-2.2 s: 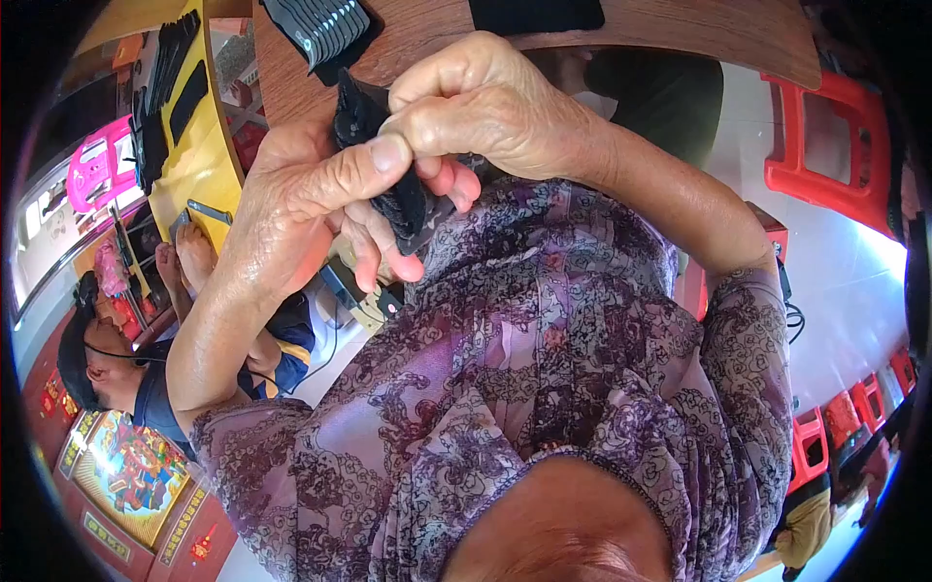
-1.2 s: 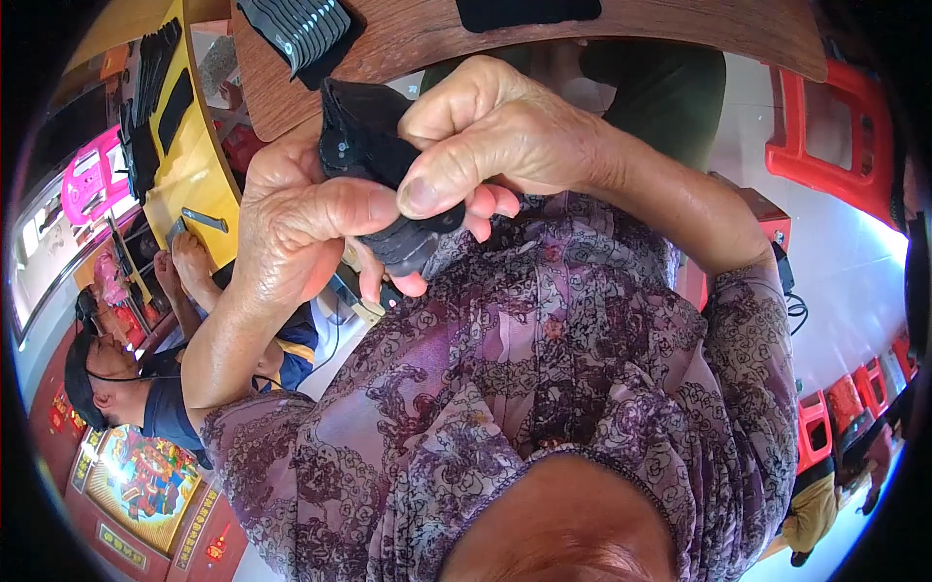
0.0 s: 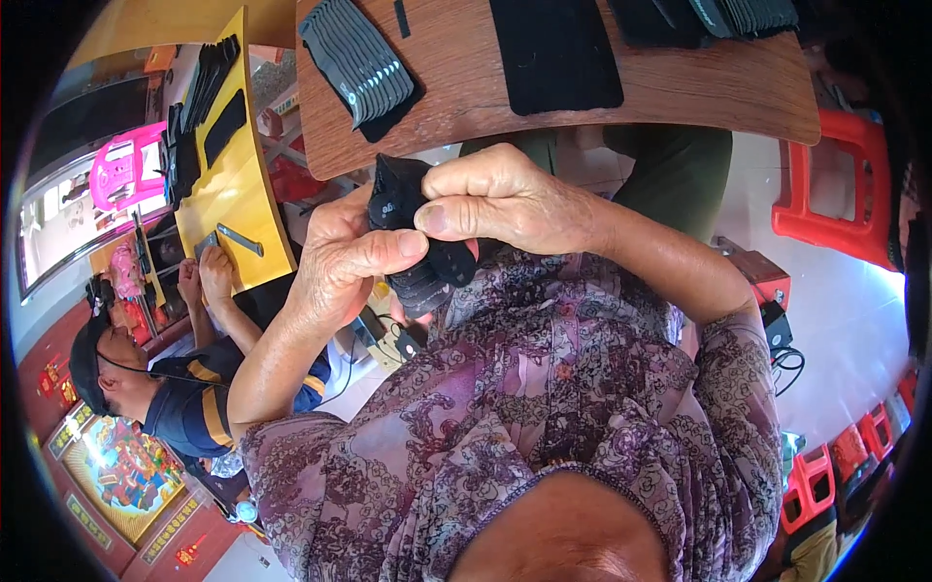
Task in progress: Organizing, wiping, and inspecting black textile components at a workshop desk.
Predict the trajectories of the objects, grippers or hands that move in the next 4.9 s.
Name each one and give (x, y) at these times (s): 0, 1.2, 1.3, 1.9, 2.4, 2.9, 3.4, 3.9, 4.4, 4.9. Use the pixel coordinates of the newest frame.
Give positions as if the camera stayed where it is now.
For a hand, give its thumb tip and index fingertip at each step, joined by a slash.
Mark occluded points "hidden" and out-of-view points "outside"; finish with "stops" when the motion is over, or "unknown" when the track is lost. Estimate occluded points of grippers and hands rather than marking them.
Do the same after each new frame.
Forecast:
stack of black fabric pieces with white logos: (414, 233) (419, 248) (418, 247) (390, 238) (377, 243) (382, 241) (411, 224) (410, 221) (413, 226) (417, 231)
left hand: (416, 238)/(424, 199) (413, 227)/(416, 180) (408, 229)/(413, 182) (368, 210)/(377, 177) (353, 187)/(366, 191) (338, 202)/(352, 192) (328, 213)/(346, 200) (322, 207)/(344, 201) (317, 207)/(342, 195) (331, 222)/(358, 207)
right hand: (425, 221)/(458, 239) (426, 209)/(458, 234) (425, 209)/(455, 234) (385, 197)/(412, 232) (375, 231)/(408, 238) (380, 247)/(415, 236) (360, 271)/(394, 247) (367, 270)/(390, 253) (370, 271)/(396, 257) (396, 268)/(432, 262)

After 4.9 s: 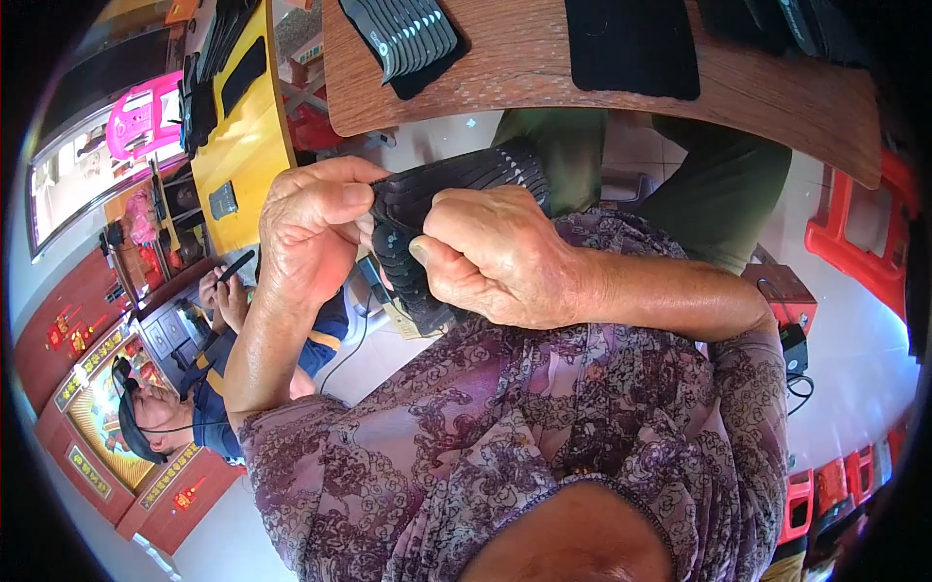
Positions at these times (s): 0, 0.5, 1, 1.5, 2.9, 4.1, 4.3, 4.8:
left hand: (352, 194)/(384, 175) (358, 184)/(385, 170) (343, 197)/(368, 184) (368, 245)/(380, 197) (393, 249)/(402, 196) (422, 171)/(413, 172) (406, 176)/(406, 176) (381, 184)/(413, 172)
right hand: (424, 251)/(467, 251) (427, 255)/(468, 247) (404, 282)/(433, 259) (401, 285)/(432, 259) (393, 227)/(440, 230) (426, 202)/(466, 213) (430, 213)/(467, 219) (421, 195)/(439, 214)

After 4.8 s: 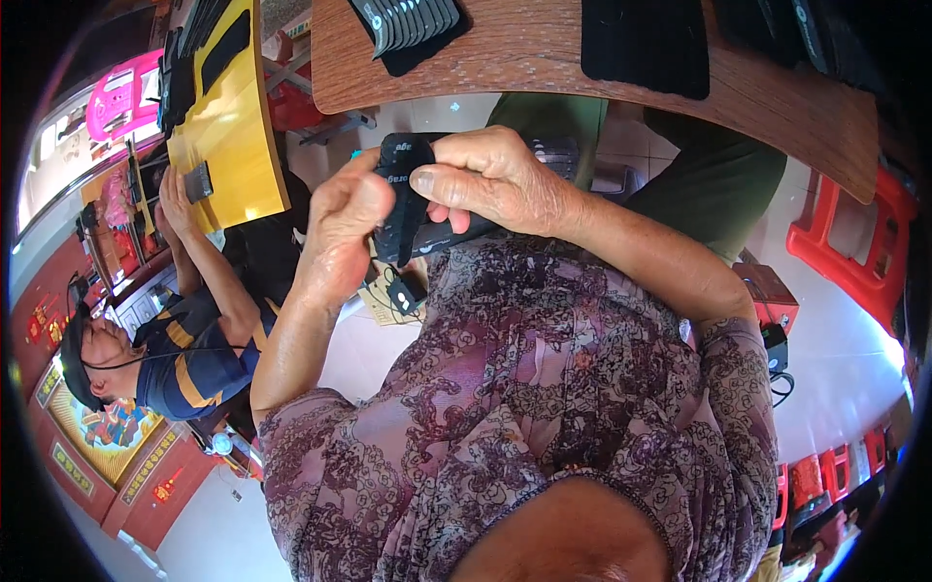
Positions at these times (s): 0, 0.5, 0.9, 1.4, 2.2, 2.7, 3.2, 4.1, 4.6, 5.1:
stack of black fabric pieces with white logos: (444, 204) (446, 230) (455, 225) (422, 229) (462, 197) (456, 205) (458, 205) (459, 205) (465, 203) (467, 205)
left hand: (383, 174)/(413, 162) (426, 184)/(432, 174) (416, 199)/(425, 175) (365, 256)/(364, 209) (363, 232)/(359, 183) (359, 234)/(356, 187) (358, 235)/(355, 188) (350, 241)/(377, 181) (353, 237)/(378, 181) (363, 239)/(364, 190)
right hand: (423, 187)/(440, 208) (440, 196)/(468, 225) (426, 178)/(442, 207) (405, 195)/(427, 207) (441, 288)/(399, 281) (428, 308)/(398, 279) (424, 301)/(384, 278) (441, 306)/(397, 272) (432, 314)/(402, 275) (435, 309)/(381, 269)

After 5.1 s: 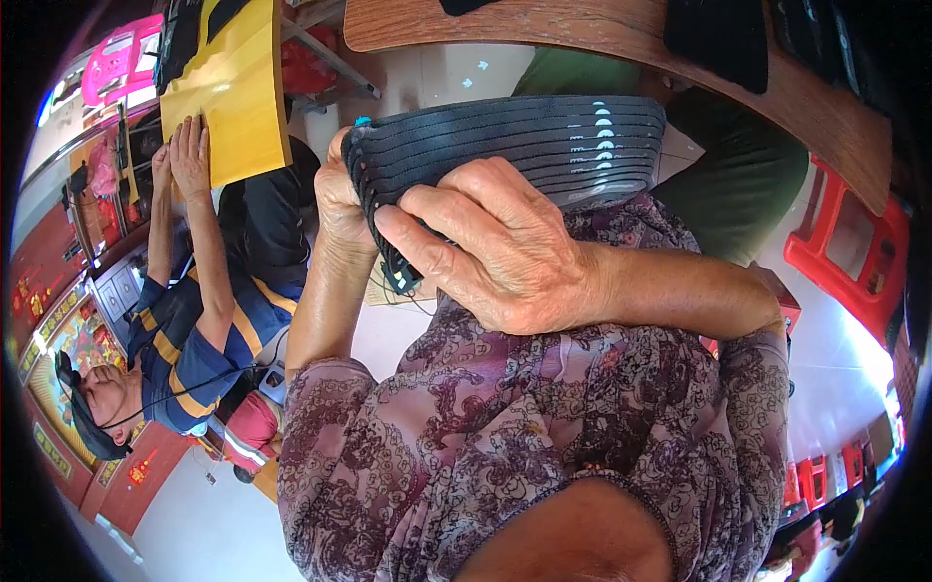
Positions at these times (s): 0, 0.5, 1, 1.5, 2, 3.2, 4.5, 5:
stack of black fabric pieces with white logos: (495, 160) (494, 162) (500, 164) (500, 166) (501, 170) (505, 179) (513, 194) (513, 181)
left hand: (370, 191)/(375, 137) (364, 215)/(370, 138) (366, 219)/(386, 144) (343, 194)/(379, 153) (345, 201)/(376, 170) (372, 228)/(399, 193) (442, 259)/(452, 167) (419, 260)/(439, 158)
right hand: (448, 274)/(397, 218) (446, 249)/(397, 192) (447, 258)/(394, 201) (449, 270)/(400, 212) (453, 273)/(407, 217) (457, 270)/(414, 235) (466, 258)/(432, 217) (460, 265)/(430, 211)

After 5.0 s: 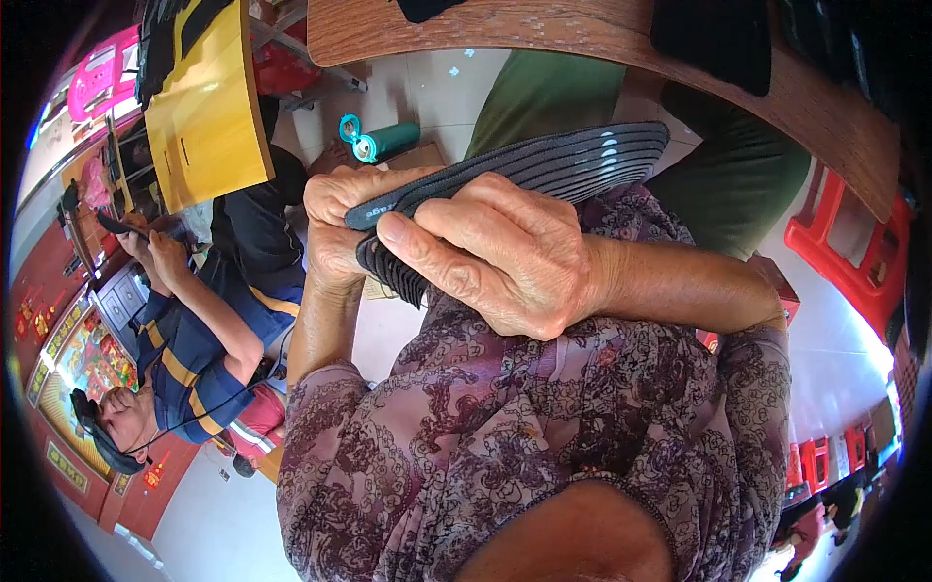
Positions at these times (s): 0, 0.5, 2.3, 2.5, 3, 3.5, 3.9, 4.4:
stack of black fabric pieces with white logos: (498, 183) (497, 179) (499, 173) (494, 179) (490, 175) (513, 172) (501, 171) (513, 191)
left hand: (404, 271)/(421, 160) (416, 250)/(426, 167) (426, 235)/(413, 183) (422, 238)/(412, 186) (424, 232)/(397, 144) (406, 241)/(395, 193) (378, 207)/(385, 191) (403, 215)/(406, 202)
right hand: (448, 270)/(410, 222) (453, 266)/(416, 234) (419, 278)/(453, 239) (434, 278)/(479, 260) (442, 272)/(481, 248) (431, 277)/(456, 249) (448, 267)/(444, 254) (460, 271)/(457, 260)

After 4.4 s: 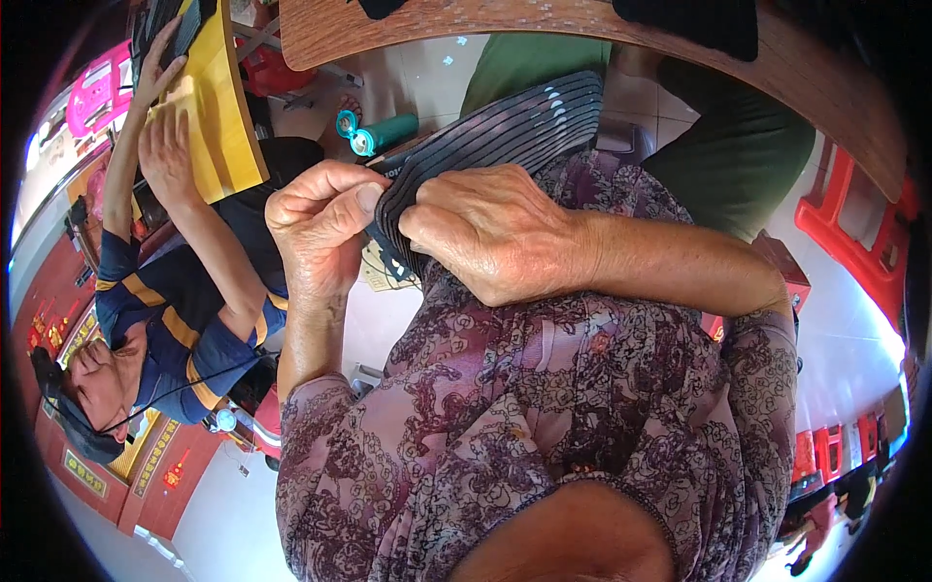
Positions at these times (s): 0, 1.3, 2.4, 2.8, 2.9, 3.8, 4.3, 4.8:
stack of black fabric pieces with white logos: (475, 154) (474, 141) (461, 137) (468, 135) (468, 136) (475, 135) stops
left hand: (360, 184)/(367, 173) (401, 178)/(377, 99) (359, 169)/(338, 76) (368, 170)/(343, 75) (368, 172)/(345, 76) (377, 176)/(350, 81) (373, 184)/(354, 82) (382, 186)/(353, 82)
right hand: (425, 241)/(417, 228) (416, 134)/(416, 137) (426, 230)/(381, 207) (430, 236)/(390, 204) (432, 239)/(396, 204) (451, 241)/(408, 207) (445, 262)/(417, 211) (454, 237)/(395, 194)

